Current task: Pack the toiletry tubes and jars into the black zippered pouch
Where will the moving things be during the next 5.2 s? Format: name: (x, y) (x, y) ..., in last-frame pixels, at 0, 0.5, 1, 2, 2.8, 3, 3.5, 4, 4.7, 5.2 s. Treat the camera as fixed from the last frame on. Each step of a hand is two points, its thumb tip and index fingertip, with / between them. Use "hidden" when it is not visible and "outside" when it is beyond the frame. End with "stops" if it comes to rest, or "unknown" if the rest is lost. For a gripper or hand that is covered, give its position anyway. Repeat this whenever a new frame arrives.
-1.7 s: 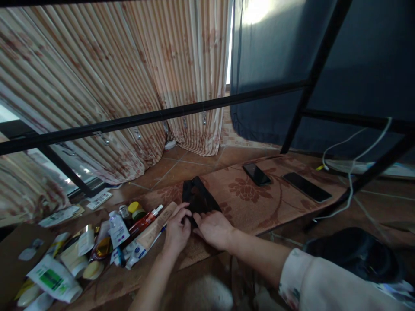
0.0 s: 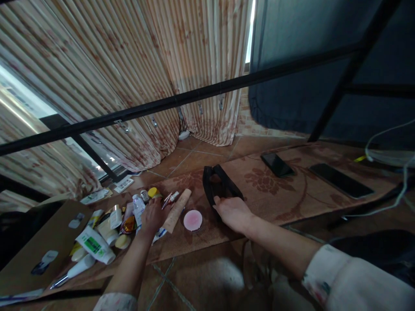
shiny silver tube: (167, 201) (174, 205) (163, 212) stops
left hand: (169, 204)/(163, 202) (178, 207)/(171, 200) (205, 222)/(198, 209) (201, 226)/(193, 208) (206, 223)/(194, 209) (205, 223)/(194, 209) (203, 226)/(196, 209) (205, 223)/(196, 210) stops

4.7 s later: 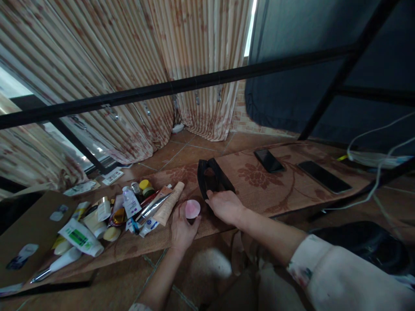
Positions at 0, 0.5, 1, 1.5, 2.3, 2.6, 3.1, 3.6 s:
left hand: (198, 216)/(188, 203) (198, 216)/(186, 203) (198, 217)/(185, 203) (195, 216)/(184, 201) (190, 214)/(176, 200) (190, 214)/(181, 202) (190, 214)/(183, 203) (186, 210)/(183, 204)

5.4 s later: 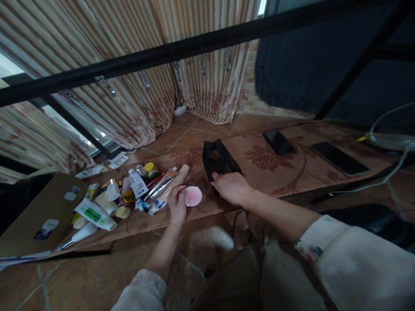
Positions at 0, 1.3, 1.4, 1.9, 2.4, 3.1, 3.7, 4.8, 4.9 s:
left hand: (184, 191)/(186, 187) (191, 192)/(189, 187) (191, 192)/(190, 187) (198, 187)/(194, 184) (205, 191)/(195, 183) (204, 198)/(192, 182) (196, 201)/(189, 185) (187, 194)/(186, 185) (187, 194)/(186, 186)

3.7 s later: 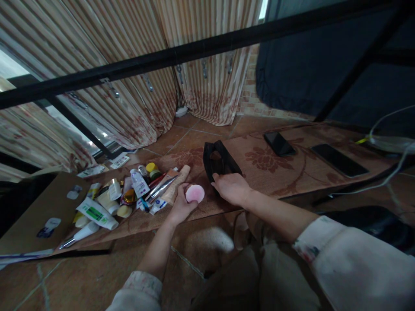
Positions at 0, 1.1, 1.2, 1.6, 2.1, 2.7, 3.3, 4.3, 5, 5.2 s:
round pink cosmetic jar: (195, 194) (194, 194) (194, 195) (193, 196) (192, 197) (192, 197) (200, 199) (203, 202) (197, 197) (197, 198)
left hand: (197, 201)/(190, 185) (188, 194)/(187, 185) stops
right hand: (212, 185)/(217, 181) (212, 184)/(217, 181) (212, 185)/(217, 181) (212, 185)/(217, 180) (213, 185)/(217, 181) (213, 185)/(217, 181) (212, 185)/(217, 181) (213, 194)/(216, 183) (210, 188)/(218, 182) (210, 188)/(217, 183)

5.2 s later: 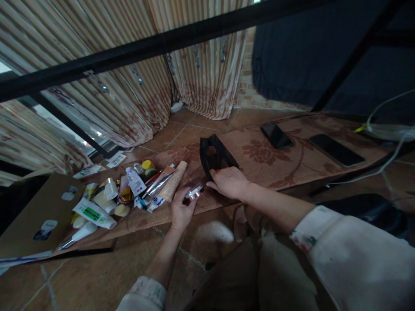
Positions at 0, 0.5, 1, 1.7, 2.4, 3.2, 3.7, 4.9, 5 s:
round pink cosmetic jar: (195, 194) (194, 192) (197, 191) (201, 192) (192, 187) (192, 186) (199, 181) (189, 192) (188, 193)
left hand: (196, 198)/(192, 188) (197, 195)/(195, 186) (200, 194)/(196, 180) (207, 195)/(201, 179) (193, 184)/(193, 182) (186, 184)/(194, 184) (187, 186)/(187, 187) (194, 197)/(190, 189) (193, 196)/(188, 189)

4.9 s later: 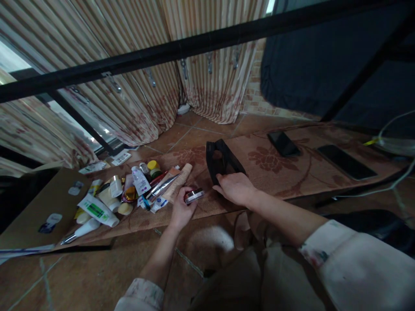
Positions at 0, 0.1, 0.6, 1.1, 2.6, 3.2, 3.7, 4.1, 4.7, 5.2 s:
round pink cosmetic jar: (193, 196) (193, 196) (192, 194) (188, 199) (196, 199) (189, 196) (189, 196) (187, 188) (192, 190) (191, 190)
left hand: (198, 201)/(194, 193) (197, 200)/(193, 192) (197, 198)/(191, 193) (192, 204)/(187, 194) (200, 205)/(196, 195) (187, 201)/(185, 192) (186, 203)/(185, 192) (186, 193)/(182, 186) (191, 197)/(187, 186) (191, 197)/(184, 186)
right hand: (214, 187)/(221, 183) (213, 187)/(220, 183) (213, 187)/(218, 184) (213, 189)/(220, 183) (213, 190)/(219, 185) (215, 192)/(220, 187) (216, 196)/(221, 192) (215, 194)/(219, 191) (215, 192)/(221, 188) (216, 192)/(220, 187)

